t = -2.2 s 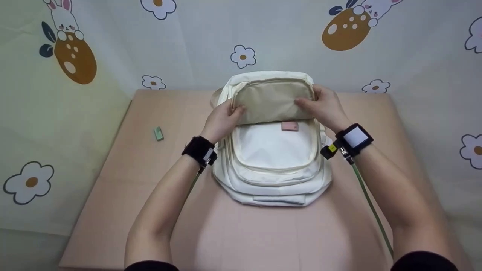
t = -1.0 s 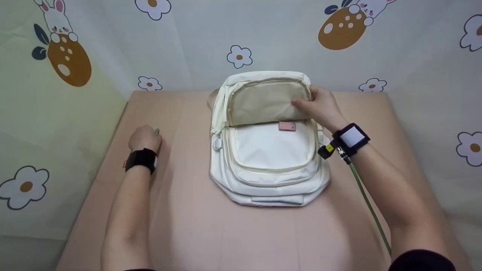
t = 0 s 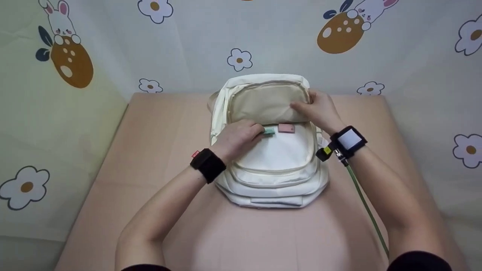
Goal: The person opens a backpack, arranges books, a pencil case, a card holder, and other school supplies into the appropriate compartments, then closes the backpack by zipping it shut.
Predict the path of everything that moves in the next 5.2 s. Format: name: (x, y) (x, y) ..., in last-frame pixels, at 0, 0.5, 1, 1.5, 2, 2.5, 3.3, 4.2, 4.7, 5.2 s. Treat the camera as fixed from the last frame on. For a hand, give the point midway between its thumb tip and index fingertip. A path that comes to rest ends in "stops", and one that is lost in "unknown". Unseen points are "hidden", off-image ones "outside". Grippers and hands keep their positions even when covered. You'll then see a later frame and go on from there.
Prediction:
left hand: (260, 136) (263, 137) (240, 102) (240, 123) (247, 145) (246, 161) (245, 170) (221, 129) stops
right hand: (291, 103) (291, 105) (293, 107) (300, 115) (297, 149) (293, 164) (289, 170) (286, 171) (269, 173) (244, 166)

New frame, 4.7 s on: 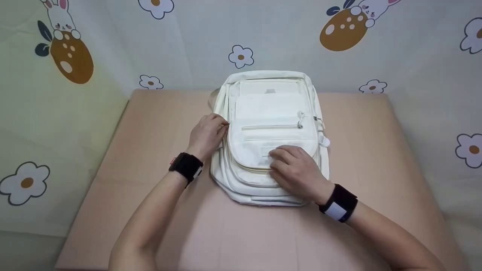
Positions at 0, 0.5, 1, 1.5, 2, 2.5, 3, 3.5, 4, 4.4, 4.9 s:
left hand: (224, 128) (223, 128) (222, 129) (223, 143) (222, 145) (222, 145) (222, 146) (226, 162) stops
right hand: (269, 171) (245, 164) (245, 167) (246, 167) (250, 167) (270, 171) (272, 170) (272, 170) (273, 171) (290, 169) (293, 169)

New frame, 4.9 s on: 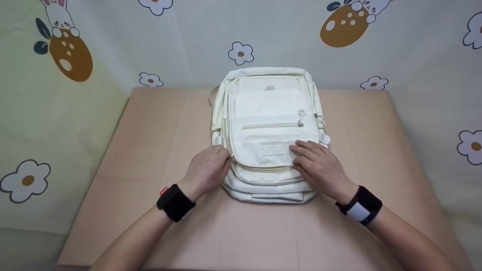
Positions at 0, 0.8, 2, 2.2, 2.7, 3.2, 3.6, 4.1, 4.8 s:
left hand: (225, 162) (238, 172) (238, 174) (244, 175) (261, 175) (246, 166) stops
right hand: (293, 166) (292, 167) (305, 162) (305, 162) (305, 162) (305, 162) (304, 162) (276, 179) (275, 176)

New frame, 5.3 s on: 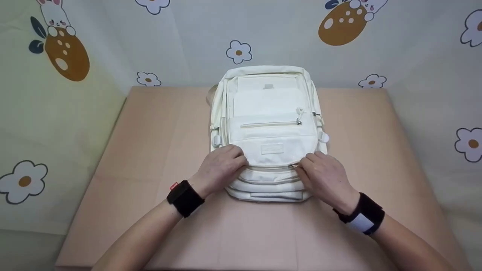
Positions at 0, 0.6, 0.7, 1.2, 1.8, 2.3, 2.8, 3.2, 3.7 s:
left hand: (243, 166) (260, 167) (266, 168) (270, 166) (270, 166) (269, 164) (295, 164) (289, 162) (291, 161)
right hand: (298, 172) (297, 171) (297, 171) (295, 172) (305, 170) (317, 160) (316, 161) (313, 160) (319, 147)

